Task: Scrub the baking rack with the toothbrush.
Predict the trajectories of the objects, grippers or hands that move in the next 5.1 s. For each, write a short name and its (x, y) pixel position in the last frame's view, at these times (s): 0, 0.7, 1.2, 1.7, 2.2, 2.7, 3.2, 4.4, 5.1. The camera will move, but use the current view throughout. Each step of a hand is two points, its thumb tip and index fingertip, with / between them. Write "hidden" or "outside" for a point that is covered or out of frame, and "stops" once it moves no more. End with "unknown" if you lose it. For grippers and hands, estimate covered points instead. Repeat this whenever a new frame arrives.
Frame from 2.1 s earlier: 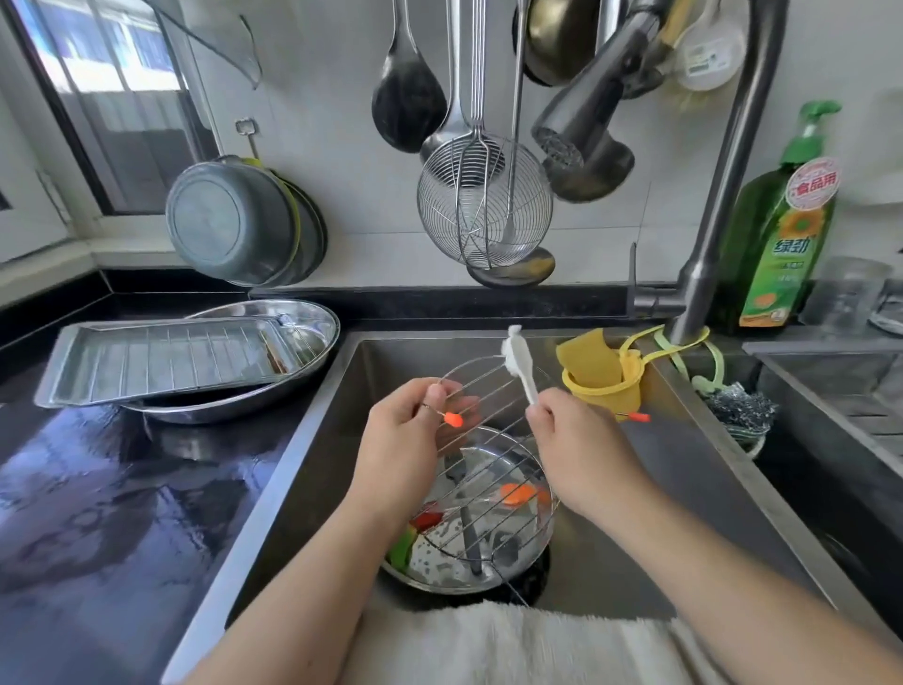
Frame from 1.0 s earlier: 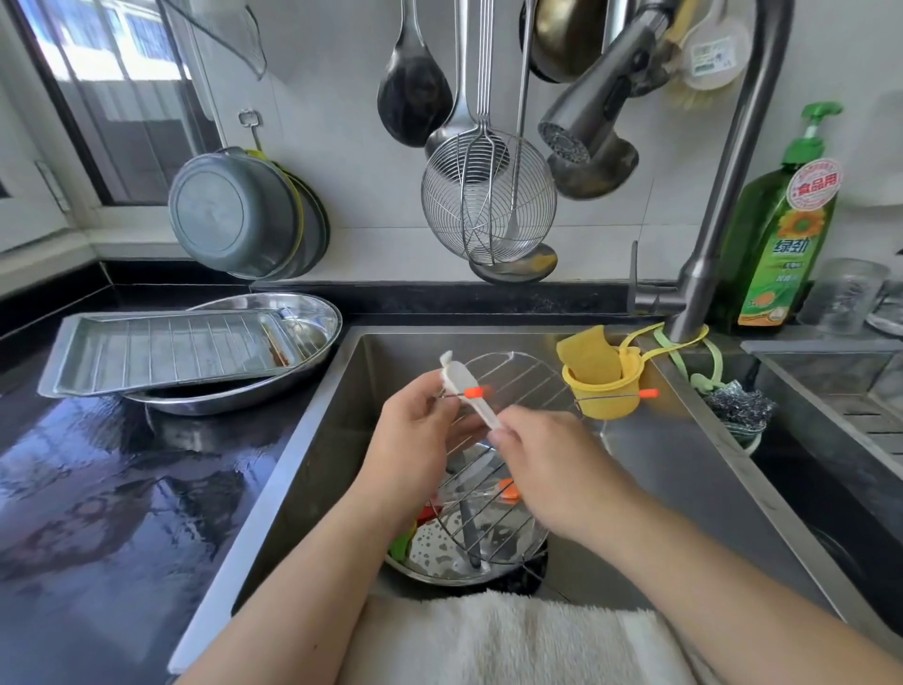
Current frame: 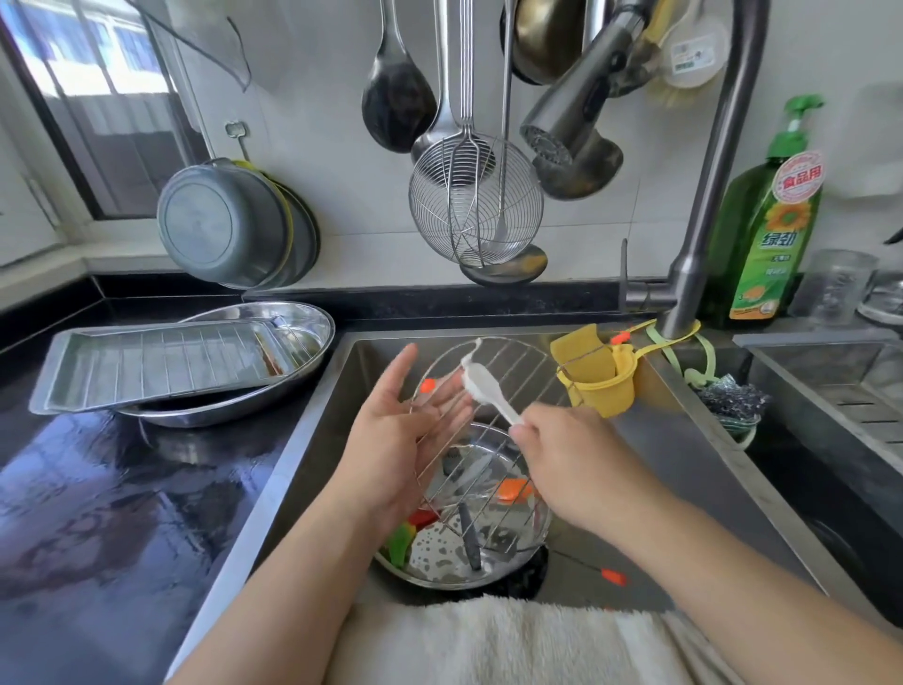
round wire baking rack: (490, 438) (504, 451) (491, 425) (491, 422) (487, 412) (495, 421) (494, 431) (480, 425) (430, 436)
white toothbrush: (497, 398) (550, 366) (558, 370) (489, 394) (531, 361) (543, 358) (516, 371) (458, 435) (485, 417)
small orange rubber cap: (427, 386) (474, 432) (439, 416) (438, 407) (429, 381) (421, 377) (426, 372) (416, 335) (471, 337)
left hand: (442, 419)/(433, 357) (456, 440)/(479, 385) (438, 415)/(455, 359) (438, 399)/(451, 352) (440, 374)/(450, 340) (423, 362)/(451, 351) (426, 362)/(460, 353) (424, 366)/(449, 348) (406, 376)/(425, 372)
right hand: (515, 423)/(533, 452) (558, 385)/(563, 415) (561, 389)/(560, 420) (505, 420)/(512, 454) (540, 388)/(551, 420) (557, 390)/(538, 356) (535, 395)/(516, 349) (487, 459)/(448, 413) (495, 433)/(459, 416)

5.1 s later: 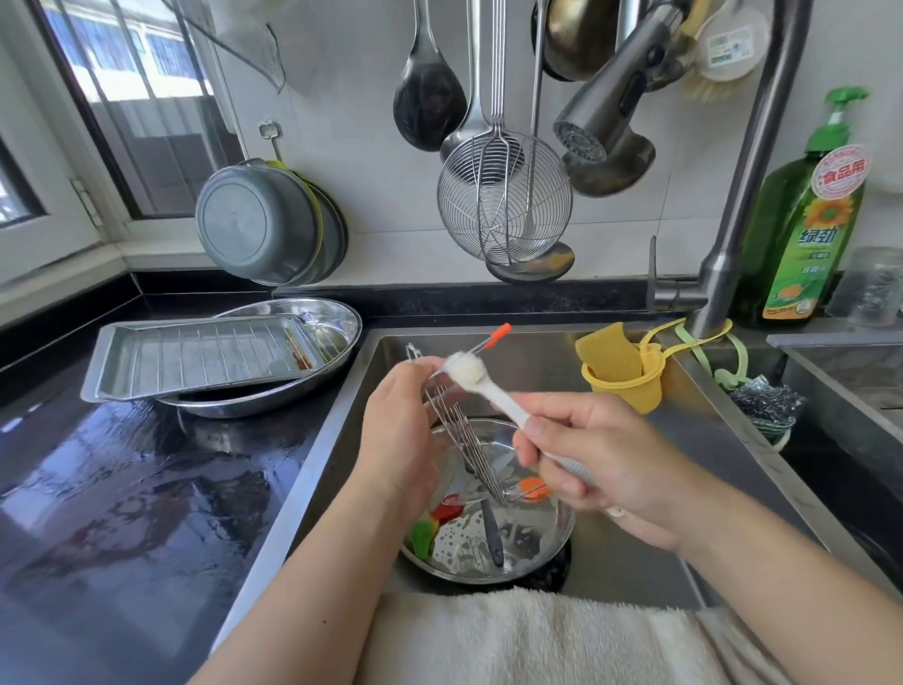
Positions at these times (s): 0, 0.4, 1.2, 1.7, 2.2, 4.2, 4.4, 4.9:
round wire baking rack: (459, 431) (451, 411) (458, 458) (441, 466) (430, 461) (382, 378) (377, 376) (404, 407)
white toothbrush: (515, 412) (549, 391) (515, 395) (626, 383) (584, 450) (578, 347) (557, 347) (567, 479)
round steel pan with utensils: (484, 503) (484, 503) (484, 503) (484, 503) (484, 503) (495, 430) (481, 435) (475, 518)
small orange rubber cap: (499, 333) (513, 320) hidden hidden hidden hidden hidden hidden
left hand: (435, 371)/(454, 367) (449, 364)/(455, 365) (446, 403)/(458, 404) (434, 413)/(442, 411) (439, 411)/(451, 414) (366, 359)/(396, 339) (360, 357)/(389, 336) (401, 389)/(428, 381)
right hand: (524, 429)/(489, 410) (547, 406)/(519, 388) (540, 414)/(512, 399) (656, 407)/(666, 427) (606, 482)/(608, 490) (573, 389)/(565, 388) (561, 386)/(567, 415) (590, 515)/(600, 533)

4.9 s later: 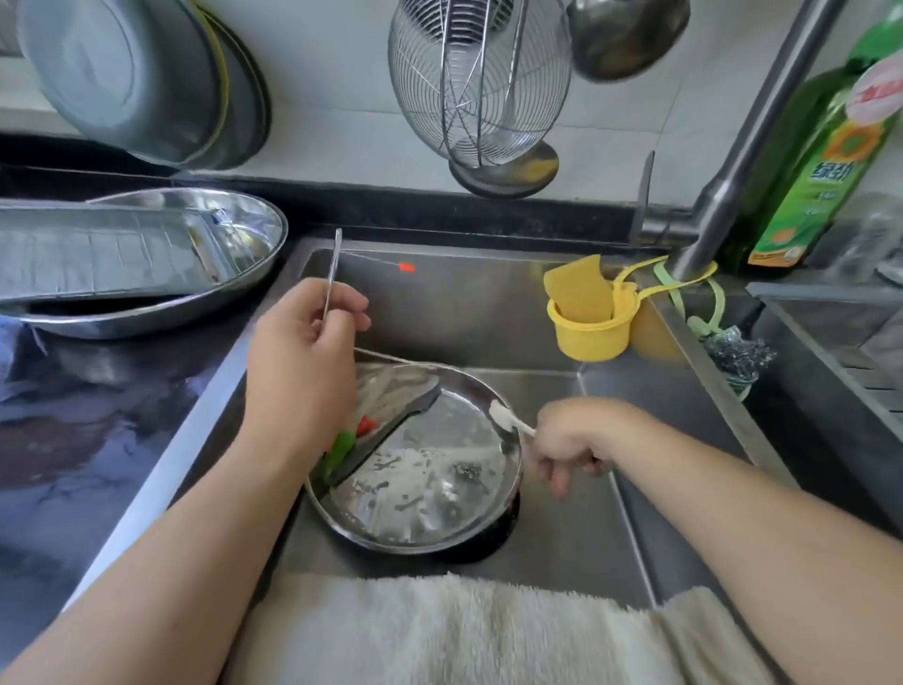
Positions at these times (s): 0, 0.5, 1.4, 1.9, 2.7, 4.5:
round wire baking rack: (330, 339) (335, 346) (335, 354) (299, 370) (358, 318) (361, 394)
white toothbrush: (519, 424) (584, 354) (596, 221) (583, 222) (680, 235) (404, 381)
yellow sponge cloth: (580, 290) (580, 290) (588, 266) (577, 263) (628, 267) (568, 255)
left hand: (328, 315)/(364, 309) (334, 327)/(369, 321) (337, 331)/(370, 329) (300, 357)/(327, 330) (373, 322)/(388, 302) (395, 336)/(404, 347)
right hand: (539, 462)/(548, 481) (642, 384)/(593, 320) (619, 244)/(627, 246) (610, 236)/(610, 232) (693, 251)/(679, 234) (569, 325)/(574, 334)

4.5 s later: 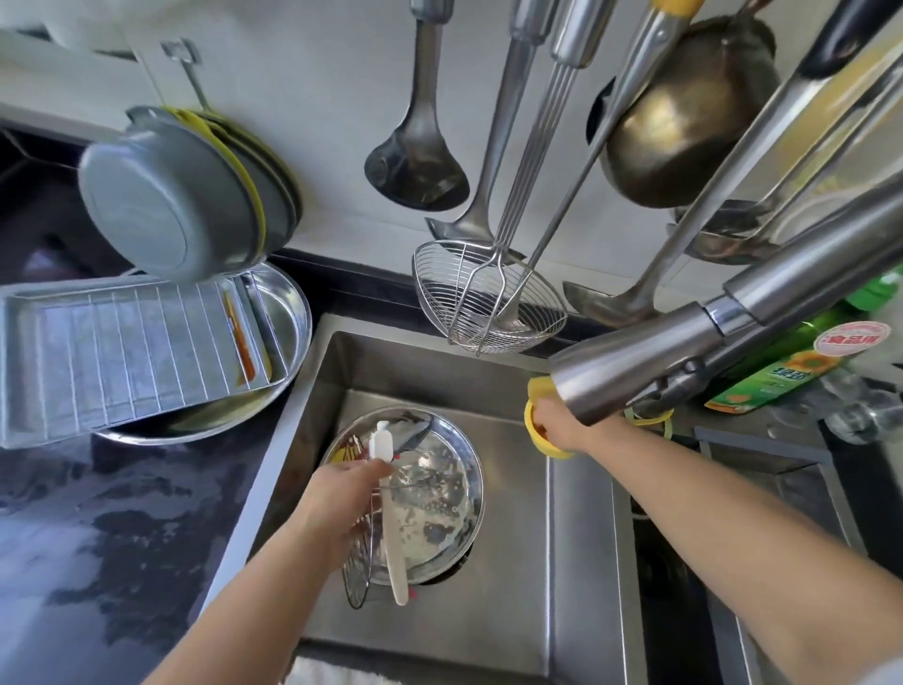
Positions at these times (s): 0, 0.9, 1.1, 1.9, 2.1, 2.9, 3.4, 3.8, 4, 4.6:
round wire baking rack: (358, 525) (366, 523) (372, 521) (406, 522) (404, 524) (399, 525) (405, 524) (426, 495) (410, 503) (374, 493)
white toothbrush: (391, 516) (397, 513) (402, 511) (415, 518) (416, 524) (405, 518) (410, 517) (423, 477) (416, 482) (391, 475)
small orange rubber cap: hidden hidden hidden hidden hidden hidden hidden (523, 438) (483, 477) (512, 467)
left hand: (389, 470)/(395, 481) (391, 467)/(398, 470) (397, 466)/(405, 469) (408, 478)/(419, 480) (408, 483)/(419, 482) (391, 477)/(404, 476) (399, 480)/(414, 481) (412, 447)/(408, 460) (410, 446)/(418, 449) (385, 438)/(394, 450)
right hand: (539, 425)/(544, 423) (535, 416)/(548, 423) (533, 414)/(549, 417) (558, 416)/(549, 418) (560, 417)/(553, 418) (544, 428)/(541, 431) (547, 428)/(543, 431) (541, 435)/(530, 433) (538, 437)/(521, 431) (523, 505)/(522, 484)

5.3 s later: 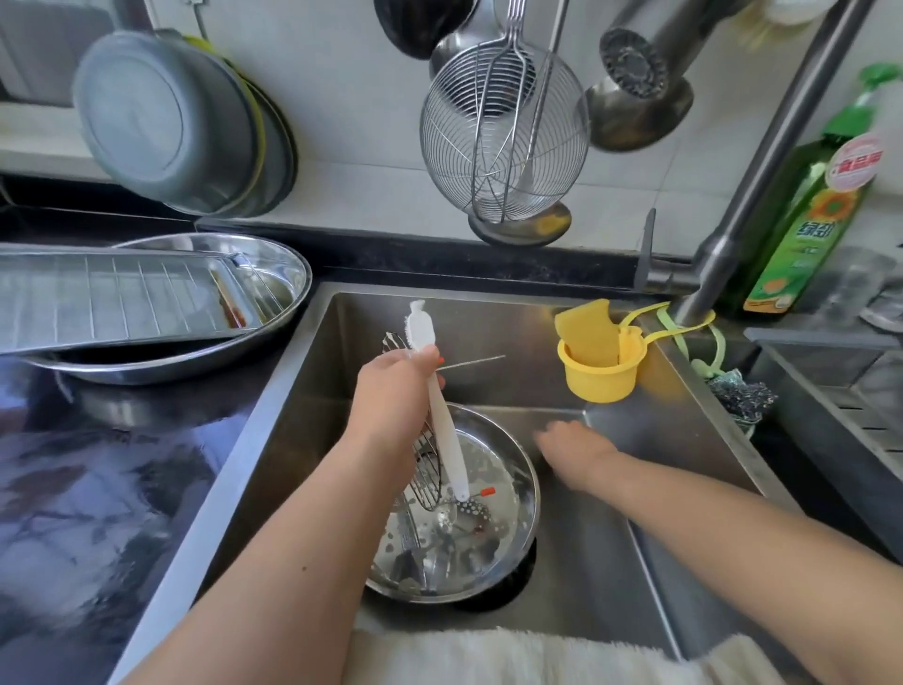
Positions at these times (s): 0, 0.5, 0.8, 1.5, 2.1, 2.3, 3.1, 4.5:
round wire baking rack: (420, 431) (459, 405) (437, 444) (441, 454) (453, 456) (457, 446) (499, 443) (438, 353)
white toothbrush: (439, 403) (471, 388) (454, 428) (461, 430) (464, 437) (478, 426) (517, 425) (528, 417)
small orange rubber cap: (563, 400) (568, 355) (570, 387) (564, 397) (548, 403) (544, 364) (582, 360) (397, 320)
left hand: (432, 350)/(442, 365) (470, 325)/(473, 348) (459, 358)/(462, 386) (470, 365)/(459, 402) (475, 371)/(477, 401) (472, 367)/(481, 388) (502, 373)/(513, 392) (375, 356)/(369, 314)
right hand: (571, 455)/(554, 445) (569, 375)/(562, 362) (570, 396)/(561, 381) (569, 403)/(553, 385) (553, 406)/(540, 388) (575, 372)/(583, 380) (511, 433)/(500, 432) (555, 429)/(523, 404)

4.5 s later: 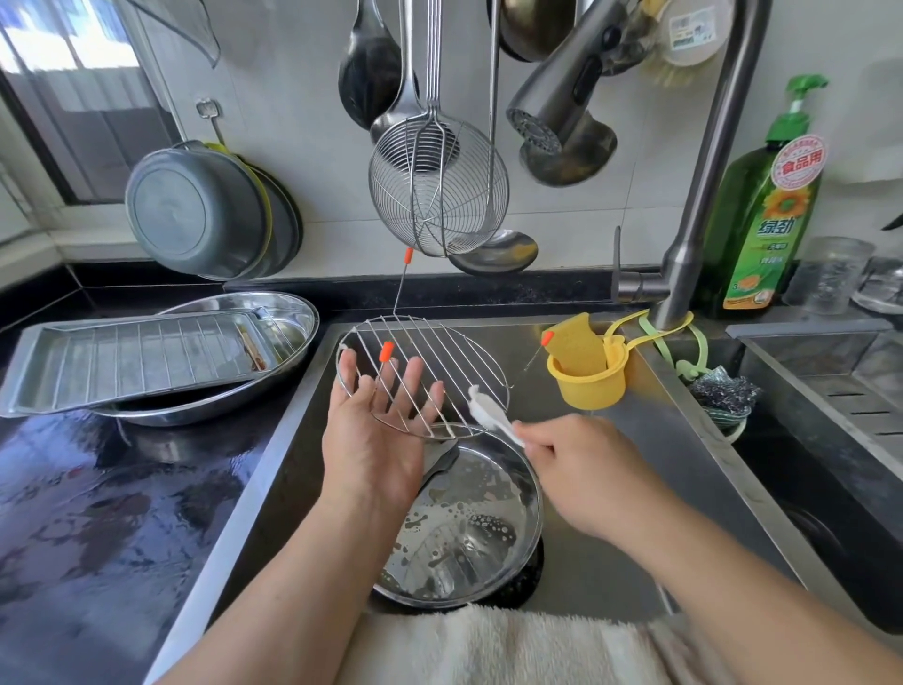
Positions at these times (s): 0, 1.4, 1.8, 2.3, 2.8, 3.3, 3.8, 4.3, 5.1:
round wire baking rack: (423, 376) (476, 443) (481, 431) (485, 428) (483, 426) (478, 426) (477, 426) (471, 425) (466, 418)
white toothbrush: (505, 425) (561, 387) (510, 431) (570, 377) (558, 383) (526, 499) (541, 450) (576, 384) (562, 398)
small orange rubber cap: (387, 350) (404, 381) (369, 378) (361, 374) (364, 370) (368, 375) (375, 374) (360, 373) (353, 369)
left hand: (368, 384)/(361, 348) (425, 400)/(445, 389) (419, 393)/(448, 392) (416, 394)/(446, 390) (412, 393)/(439, 390) (408, 393)/(435, 391) (410, 390)/(439, 389) (407, 392)/(435, 388) (400, 392)/(428, 387)
right hand: (527, 433)/(502, 414) (589, 401)/(560, 383) (540, 438)/(515, 421) (599, 392)/(579, 370) (584, 402)/(562, 382) (563, 496)/(527, 498) (576, 451)/(558, 448) (609, 395)/(589, 388) (594, 408)/(578, 404)

